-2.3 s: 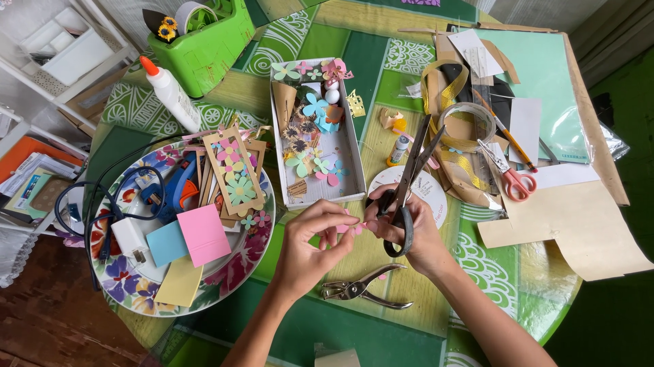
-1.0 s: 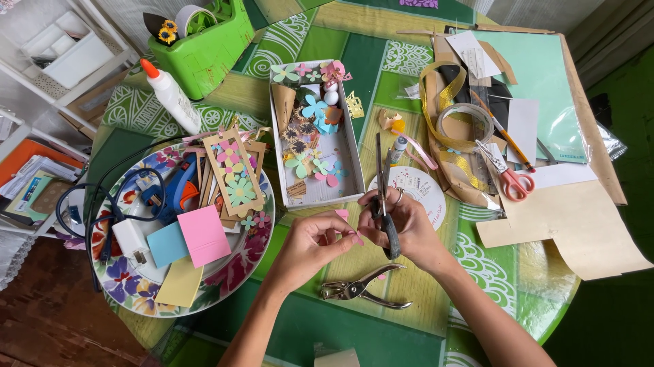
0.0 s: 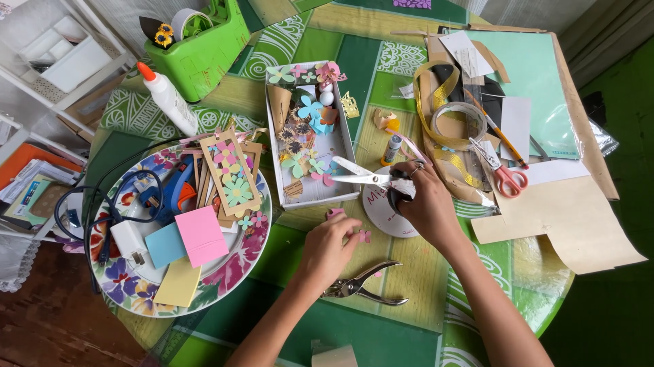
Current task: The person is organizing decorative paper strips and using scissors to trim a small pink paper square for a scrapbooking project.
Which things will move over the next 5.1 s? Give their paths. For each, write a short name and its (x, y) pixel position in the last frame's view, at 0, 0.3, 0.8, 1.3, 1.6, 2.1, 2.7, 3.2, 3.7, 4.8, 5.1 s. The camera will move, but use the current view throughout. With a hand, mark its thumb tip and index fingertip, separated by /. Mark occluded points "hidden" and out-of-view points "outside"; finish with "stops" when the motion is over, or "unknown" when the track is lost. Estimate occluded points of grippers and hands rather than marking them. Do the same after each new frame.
black-handled scissors: (380, 180) (381, 182) (381, 180) (394, 170) (393, 173) (416, 166) (419, 165) (403, 174) (357, 205) (382, 217) (385, 220)
small pink paper square: (335, 213) (335, 213) (335, 213) (335, 213) (335, 213) (335, 213) (335, 220) (338, 227) (343, 222) (355, 225) (359, 223)
orange glue stick: (391, 150) (391, 150) (391, 142) (382, 135) stops
thin pink ribbon: (413, 149) (412, 148) (417, 143) (413, 134) (413, 132) (412, 140) stops
white CD with red writing: (400, 202) (400, 202) (400, 202) (400, 203) (399, 208) (406, 216) (401, 219) stops
left hand: (359, 238)/(361, 229) (365, 244)/(367, 242) (358, 236)/(359, 235) (366, 237)/(365, 237) (361, 235)/(360, 234) (358, 234)/(361, 234) (329, 227)/(322, 223) (333, 231)/(333, 224) (340, 224)/(341, 207) (346, 224)/(349, 215) (350, 225)/(351, 215)
right hand: (394, 194)/(393, 169) (392, 197)/(393, 170) (389, 203)/(394, 171) (405, 193)/(408, 168) (392, 197)/(398, 167) (392, 191)/(404, 164) (388, 179)/(403, 166) (416, 212)/(411, 169) (363, 214)/(359, 194) (360, 225)/(354, 216) (362, 223)/(360, 214)

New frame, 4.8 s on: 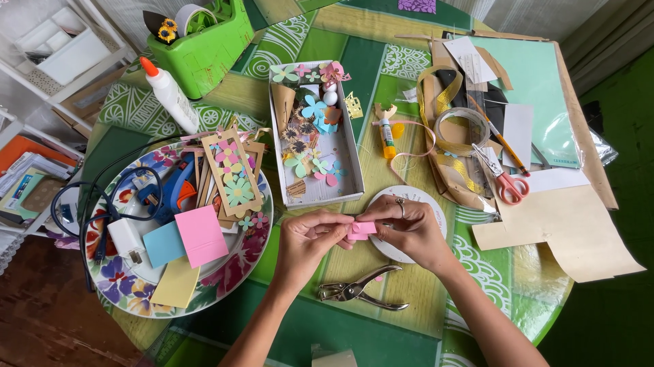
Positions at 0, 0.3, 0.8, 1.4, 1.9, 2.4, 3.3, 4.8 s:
black-handled scissors: (386, 221) (389, 225) (385, 226) (378, 225) (377, 220) (376, 220) (378, 225) (358, 185)
small pink paper square: (361, 229) (365, 227) (360, 230) (357, 227) (362, 230) (364, 229) (361, 226) (319, 201)
left hand: (350, 228)/(354, 218) (354, 229)/(356, 218) (349, 225)/(356, 224) (346, 224)/(355, 222) (355, 225)/(363, 228) (357, 225)/(359, 233) (353, 221)/(352, 232) (325, 213)/(319, 212)
right hand: (364, 229)/(358, 219) (367, 227)/(364, 218) (367, 226)/(355, 229) (371, 219)/(357, 214) (362, 225)/(362, 231) (365, 225)/(364, 228) (368, 224)/(365, 221) (378, 217)/(380, 202)

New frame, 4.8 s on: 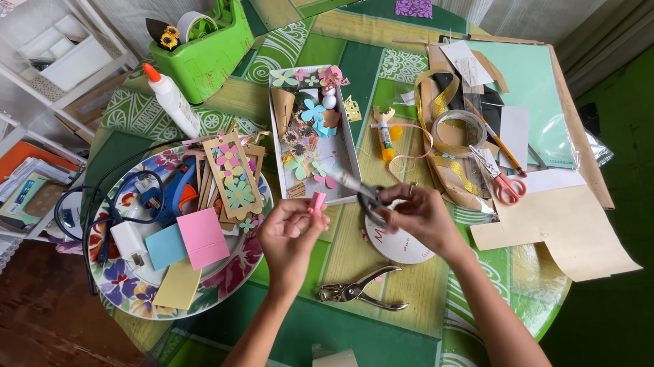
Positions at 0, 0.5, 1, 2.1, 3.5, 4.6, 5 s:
black-handled scissors: (357, 187) (407, 183) (403, 180) (373, 197) (333, 245) stops
small pink paper square: (318, 203) (359, 218) (357, 226) (311, 194) (307, 203) (305, 206) (308, 209)
left hand: (324, 215)/(318, 213) (352, 228)/(350, 226) (350, 231)/(354, 231) (309, 214)/(317, 215) (310, 220)/(316, 217) (306, 220)/(312, 229) (309, 222)/(313, 228)
right hand: (376, 218)/(378, 203) (360, 225)/(363, 222) (363, 228)/(364, 216) (361, 233)/(338, 220) (329, 274)/(323, 268) (332, 272)/(331, 272) (338, 274)/(335, 271)

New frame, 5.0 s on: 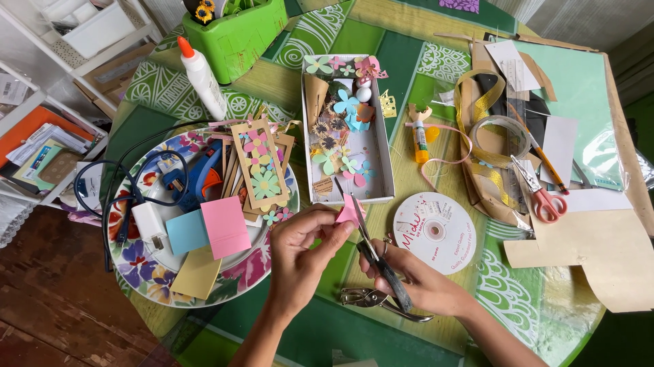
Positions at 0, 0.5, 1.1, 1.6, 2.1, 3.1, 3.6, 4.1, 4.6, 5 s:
small pink paper square: (349, 211) (357, 207) (354, 207) (350, 213) (357, 202) (364, 208) (357, 216) (368, 210) (362, 217) (374, 213)
left hand: (350, 226)/(352, 232) (359, 234)/(359, 227) (356, 227)/(357, 235) (352, 236)/(351, 240) (354, 222)/(357, 224) (360, 227)/(363, 227) (352, 229)/(352, 236) (363, 226)/(367, 232) (355, 231)/(356, 236) (368, 231)/(370, 228)
right hand: (372, 282)/(365, 276) (372, 276)/(364, 271) (366, 274)/(360, 268) (371, 279)/(369, 274) (369, 270)/(365, 269) (367, 275)/(358, 266) (369, 277)/(366, 274) (368, 272)/(356, 264) (371, 275)/(364, 270) (370, 275)/(355, 252)

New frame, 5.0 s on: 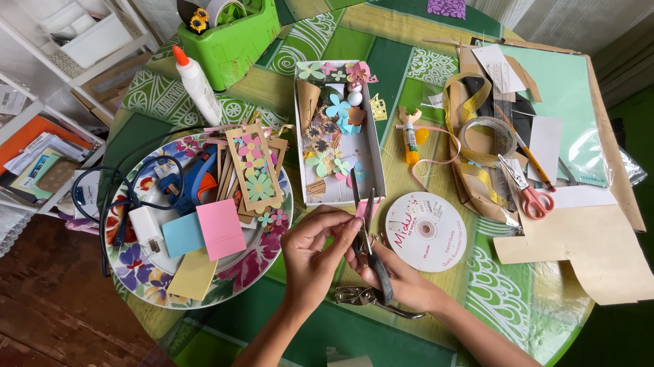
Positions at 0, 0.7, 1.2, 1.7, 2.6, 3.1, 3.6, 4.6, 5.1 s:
small pink paper square: (364, 210) (362, 214) (364, 215) (355, 218) (356, 217) (359, 214) (352, 217) stops
right hand: (363, 272)/(349, 250) (364, 275)/(351, 268) (361, 273)/(347, 243) (363, 273)/(355, 263) (363, 272)/(349, 259) (364, 269)/(354, 264) (365, 272)/(351, 262) (368, 271)/(361, 267) (361, 270)/(350, 265)

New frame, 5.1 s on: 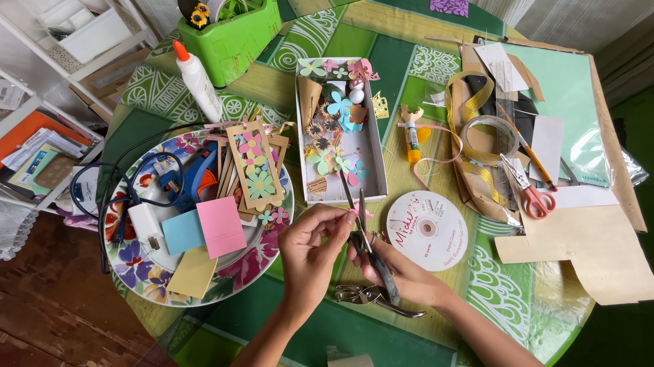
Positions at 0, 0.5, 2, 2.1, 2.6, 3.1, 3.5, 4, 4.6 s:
black-handled scissors: (363, 238) (364, 237) (362, 236) (361, 235) (361, 237) (360, 237) (358, 238) (365, 234) (446, 223)
small pink paper square: (355, 212) (354, 211) (347, 215) (346, 215) (347, 218) (346, 220) (343, 221) (351, 222) (385, 237)
left hand: (353, 219)/(357, 219) (350, 219)/(354, 218) (345, 226)/(349, 222) (345, 223)/(348, 220) (348, 224)/(349, 229) (345, 225)/(346, 232) (342, 227)/(343, 234) (352, 227)/(353, 230) (385, 240)/(385, 245)
right hand: (363, 269)/(351, 264) (363, 270)/(352, 263) (364, 271)/(365, 268) (364, 270)/(365, 267) (364, 271)/(363, 268) (363, 271)/(368, 268) (365, 273)/(372, 270) (368, 267)/(367, 267) (391, 243)/(397, 259)

